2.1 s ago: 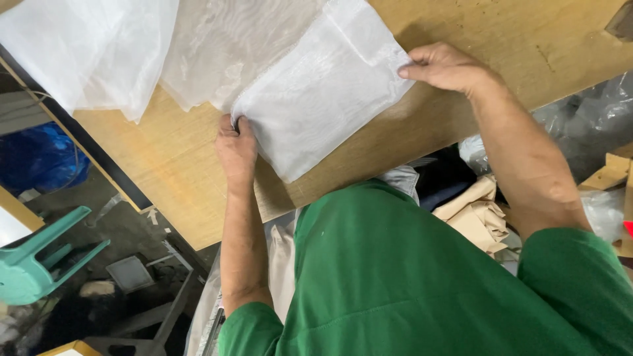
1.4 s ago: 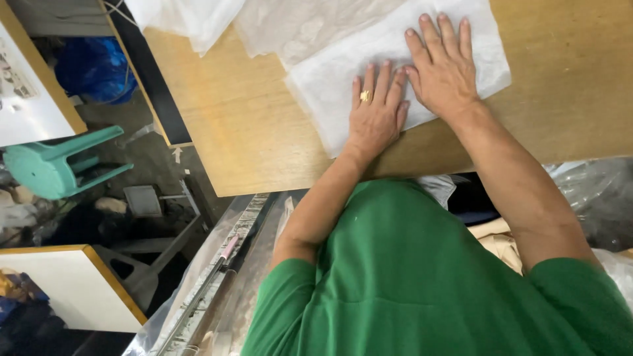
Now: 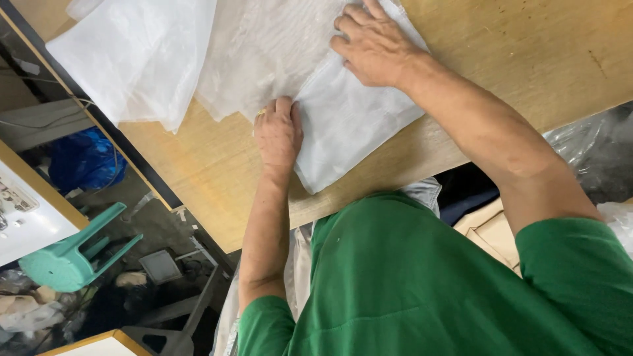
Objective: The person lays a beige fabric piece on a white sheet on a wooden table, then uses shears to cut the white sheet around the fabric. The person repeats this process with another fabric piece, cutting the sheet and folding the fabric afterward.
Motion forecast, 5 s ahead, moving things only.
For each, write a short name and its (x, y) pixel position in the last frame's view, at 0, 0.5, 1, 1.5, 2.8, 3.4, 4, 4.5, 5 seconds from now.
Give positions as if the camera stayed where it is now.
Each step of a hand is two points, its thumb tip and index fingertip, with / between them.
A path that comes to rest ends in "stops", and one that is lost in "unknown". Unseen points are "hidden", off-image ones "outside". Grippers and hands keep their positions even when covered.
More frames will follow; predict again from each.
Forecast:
sheer white sheet: (277, 69) (279, 62) (268, 38) stops
beige rectangular fabric piece: hidden hidden hidden hidden outside outside outside outside (553, 25)
left hand: (295, 105)/(290, 111) (289, 98)/(284, 107) (357, 133)/(343, 105) (350, 136)/(343, 107) (472, 113)/(472, 100) (466, 117)/(468, 101) (493, 105)/(489, 93) (529, 42)/(502, 58) (493, 2)/outside
right hand: (344, 64)/(339, 42) (355, 101)/(351, 75) (360, 123)/(361, 86) (380, 92)/(391, 55) outside outside outside outside (554, 116)/(553, 94)

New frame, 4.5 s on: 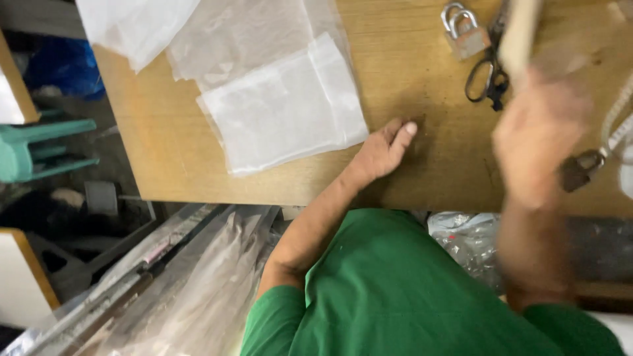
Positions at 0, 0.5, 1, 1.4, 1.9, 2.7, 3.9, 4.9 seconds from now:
beige rectangular fabric piece: (520, 35) (442, 123) (433, 126) (438, 129) (434, 126) (448, 155) (294, 116) (292, 111)
left hand: (414, 127)/(407, 134) (409, 86)/(386, 67) (391, 81)/(389, 71) (400, 104)/(405, 99) (395, 85)/(386, 88) (379, 152)/(379, 118) (223, 151)/(214, 137) (262, 134)/(242, 109)
right hand: (520, 101)/(536, 75) (437, 200)/(442, 182) (482, 170)/(497, 165) (481, 172)/(509, 156) (494, 175)/(499, 174) (506, 177)/(512, 175) (340, 98)/(346, 103) (267, 119)/(276, 82)

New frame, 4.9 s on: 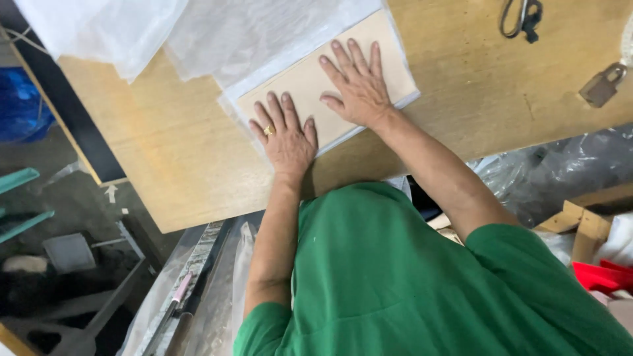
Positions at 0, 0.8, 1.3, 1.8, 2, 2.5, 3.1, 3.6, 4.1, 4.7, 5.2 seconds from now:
metal shears with black handles: (521, 14) (521, 14) (473, 55) (414, 105) (387, 128) (175, 156) (171, 131) stops
left hand: (312, 118)/(285, 94) (320, 123)/(291, 97) (365, 168)/(358, 157) (364, 168)/(362, 159) (355, 177)/(362, 170) (193, 187)/(187, 182) (204, 137)/(199, 123) (245, 90)/(236, 77) (240, 73)/(235, 76) (226, 84)/(222, 82) (236, 89)/(229, 78)
right hand: (318, 99)/(320, 55) (445, 26)/(451, 10) unknown

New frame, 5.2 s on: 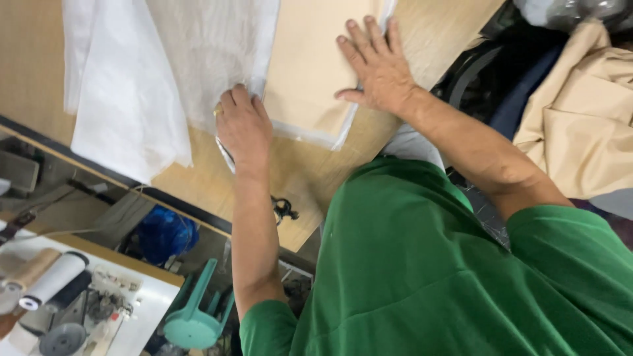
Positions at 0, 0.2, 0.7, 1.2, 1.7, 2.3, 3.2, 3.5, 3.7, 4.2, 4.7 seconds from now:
metal shears with black handles: (231, 163) (231, 163) (231, 193) (231, 204) (231, 207) (221, 162) (224, 130) (230, 99) (235, 69) outside outside
left hand: (257, 101)/(245, 96) (299, 113)/(286, 98) (270, 191)/(258, 192) (276, 208)/(267, 216) (259, 233)/(254, 234) (246, 213)/(245, 212) (247, 195)/(250, 195) (251, 181)/(254, 180) (256, 166)/(256, 164) (264, 134)/(259, 137) (278, 107)/(272, 104)
right hand: (338, 99)/(339, 37) (337, 100)/(338, 38) (338, 101)/(340, 39) (338, 101)/(340, 39) (338, 101)/(340, 39) (338, 101)/(340, 38) (338, 101)/(339, 39) (338, 100)/(340, 38) (337, 99)/(341, 39) (338, 97)/(341, 38) (337, 78)/(339, 37)

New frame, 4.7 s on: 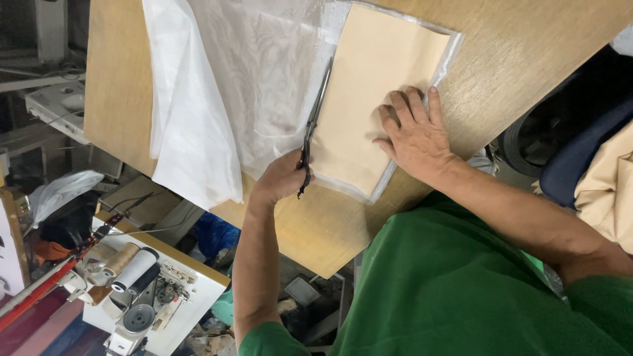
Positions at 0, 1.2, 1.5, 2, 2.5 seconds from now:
metal shears with black handles: (313, 124) (308, 113) (319, 91) (327, 75) (310, 107)
left hand: (317, 173)/(314, 163) (299, 158)/(296, 161) (309, 138)/(309, 141) (325, 126)/(327, 117) (311, 146)/(315, 142)
right hand: (376, 143)/(381, 108) (346, 84)/(352, 25) (347, 81)/(353, 22) (349, 83)/(354, 22) (366, 74)/(383, 14)

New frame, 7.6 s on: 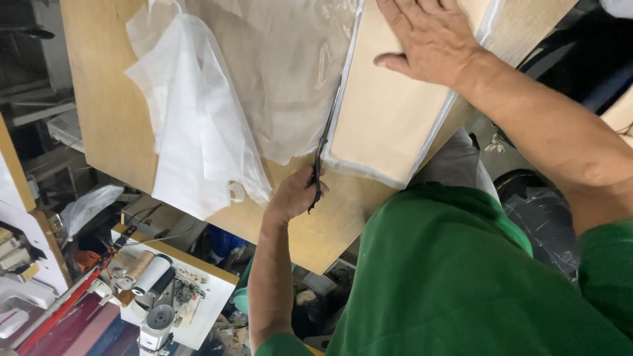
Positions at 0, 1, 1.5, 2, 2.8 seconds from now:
sheer white sheet: (237, 99) (237, 99) (237, 99) (219, 121) (215, 168)
beige rectangular fabric piece: (401, 84) (401, 84) (401, 84) (442, 62) (395, 90)
metal shears with black handles: (323, 141) (347, 68) (352, 41) (293, 100) (335, 210)
left hand: (321, 187)/(324, 181) (346, 120)/(350, 116) (351, 99)/(356, 94) (304, 148)/(291, 135) (342, 246)/(333, 244)

